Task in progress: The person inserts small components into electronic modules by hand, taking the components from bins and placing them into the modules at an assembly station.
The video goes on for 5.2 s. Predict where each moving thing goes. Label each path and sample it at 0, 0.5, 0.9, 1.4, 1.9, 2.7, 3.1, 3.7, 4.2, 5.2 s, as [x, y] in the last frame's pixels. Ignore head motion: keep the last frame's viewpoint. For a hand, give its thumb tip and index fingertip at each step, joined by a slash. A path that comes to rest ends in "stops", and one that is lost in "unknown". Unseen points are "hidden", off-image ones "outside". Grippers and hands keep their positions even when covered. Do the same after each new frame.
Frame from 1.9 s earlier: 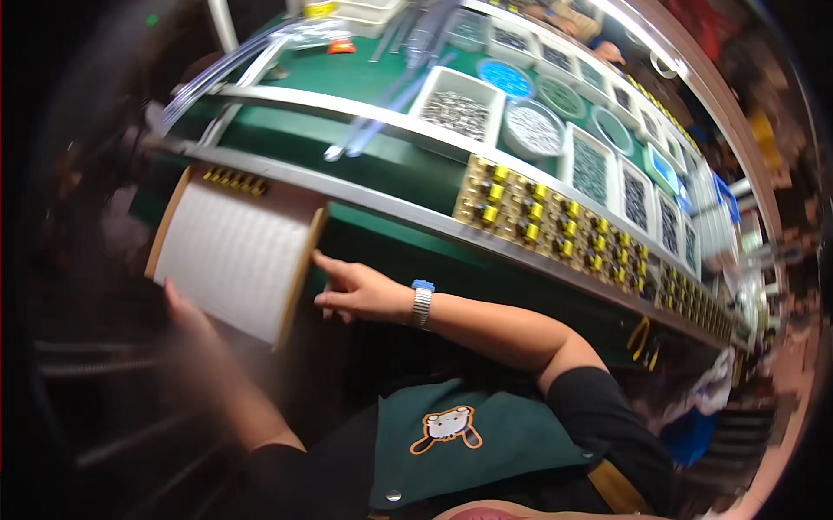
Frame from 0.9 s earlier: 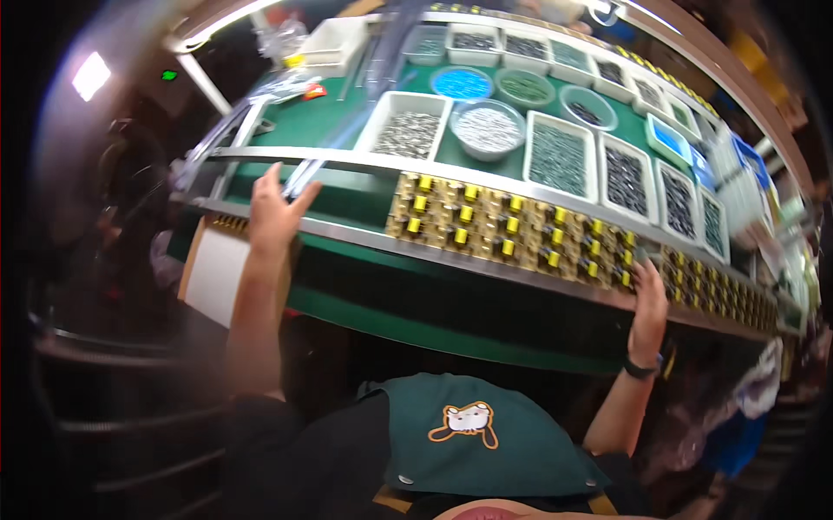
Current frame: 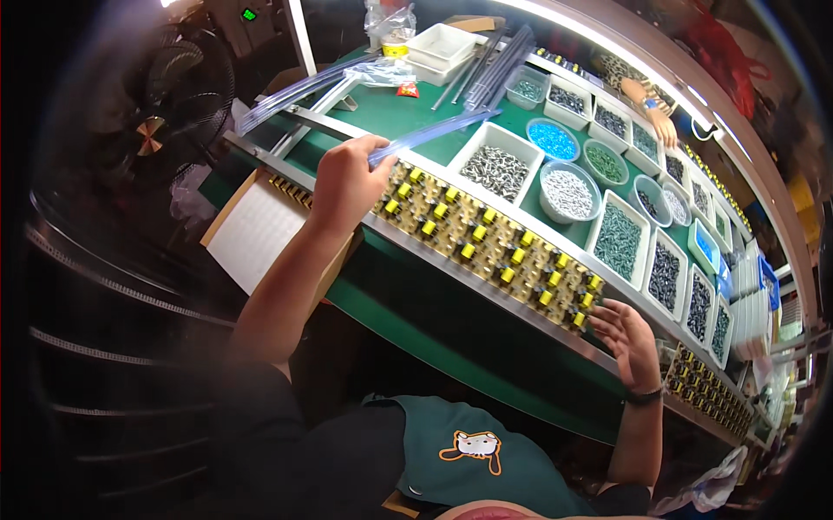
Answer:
circuit board panel with yellow transformers: [436, 213] [398, 194] [404, 194] [414, 198] [414, 198] hidden hidden hidden hidden hidden
clear bluish plastic tubes: [429, 133] [552, 199] [569, 221] [550, 227] hidden hidden hidden hidden hidden hidden
red and blue tote bag: hidden hidden hidden hidden hidden [624, 414] [624, 414] [611, 404] [599, 400] [564, 404]
left hand: [384, 162]/[381, 150] [519, 248]/[516, 232] [536, 269]/[535, 253] [488, 290]/[488, 249] [520, 316]/[530, 312] [596, 438]/[606, 443] [594, 432]/[604, 437] [578, 420]/[583, 414] [564, 402]/[561, 400] [513, 423]/[510, 420]
right hand: [627, 307]/[605, 303] [611, 286]/[578, 289] [589, 285]/[561, 286] [617, 410]/[624, 401] [576, 440]/[576, 442] [562, 452]/[560, 450] [558, 447]/[554, 447] [574, 458]/[566, 460] [574, 460]/[567, 462] [552, 398]/[563, 402]

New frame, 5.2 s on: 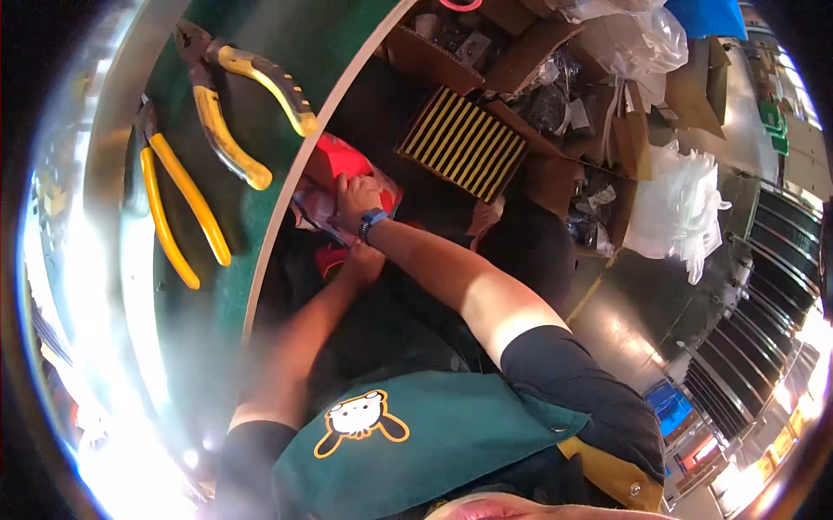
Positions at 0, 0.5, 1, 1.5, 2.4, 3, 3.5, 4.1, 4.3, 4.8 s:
red and blue tote bag: [341, 188] [357, 195] [378, 194] [368, 208] [357, 218] [340, 219] [362, 213] [360, 287] [360, 287] hidden
stack of green and tan circuit boards: hidden [382, 211] [382, 211] [377, 222] [369, 243] [351, 251] [364, 252] [342, 328] [340, 394] [364, 470]
left hand: [384, 247]/[380, 247] [396, 271]/[391, 270] [400, 246]/[394, 241] [373, 209]/[371, 214] [361, 229]/[376, 232] [341, 237]/[355, 238] [351, 235]/[357, 237] [317, 336]/[321, 316] [322, 415]/[309, 376] [346, 487]/[313, 459]
right hand: [338, 197]/[347, 174] [397, 189]/[416, 194] [424, 201]/[436, 211] [380, 212]/[380, 212] [384, 207]/[384, 211] [369, 212]/[370, 207] [396, 204]/[393, 199] [375, 343]/[366, 328] [376, 397]/[370, 370] [372, 471]/[368, 444]

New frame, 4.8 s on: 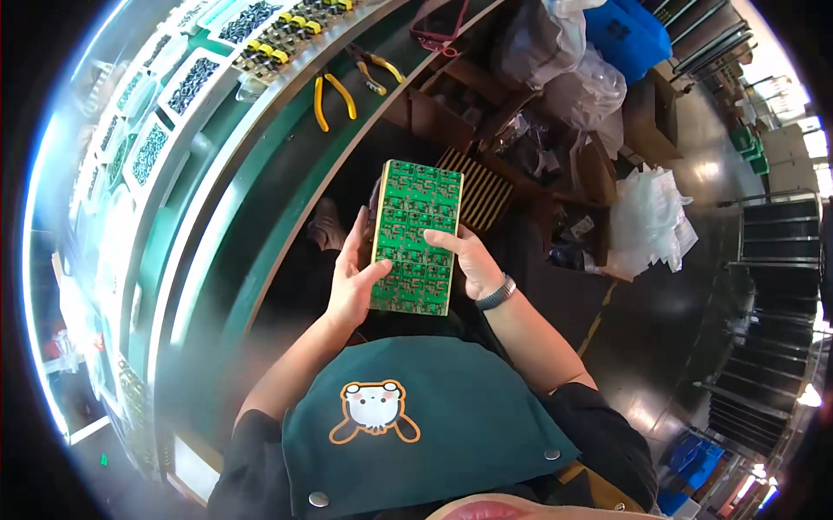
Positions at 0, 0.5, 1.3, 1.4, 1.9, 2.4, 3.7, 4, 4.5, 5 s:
stack of green and tan circuit boards: [416, 238] [347, 254] [164, 353] [158, 361] [136, 368] [120, 381] [112, 347] [113, 349] [115, 349] [90, 346]
left hand: [388, 265]/[374, 212] [313, 287]/[315, 220] [152, 367]/[160, 324] [146, 372]/[147, 329] [140, 422]/[145, 382] [105, 401]/[119, 388] [101, 351]/[111, 349] [104, 354]/[113, 354] [109, 358]/[117, 362] [49, 286]/[52, 271]
right hand: [426, 233]/[423, 226] [351, 250]/[356, 220] [150, 299]/[150, 333] [147, 316]/[153, 341] [102, 336]/[120, 341] [90, 372]/[110, 352] [152, 239]/[161, 242] [154, 240]/[162, 240] [170, 233]/[178, 233] [273, 230]/[267, 234]

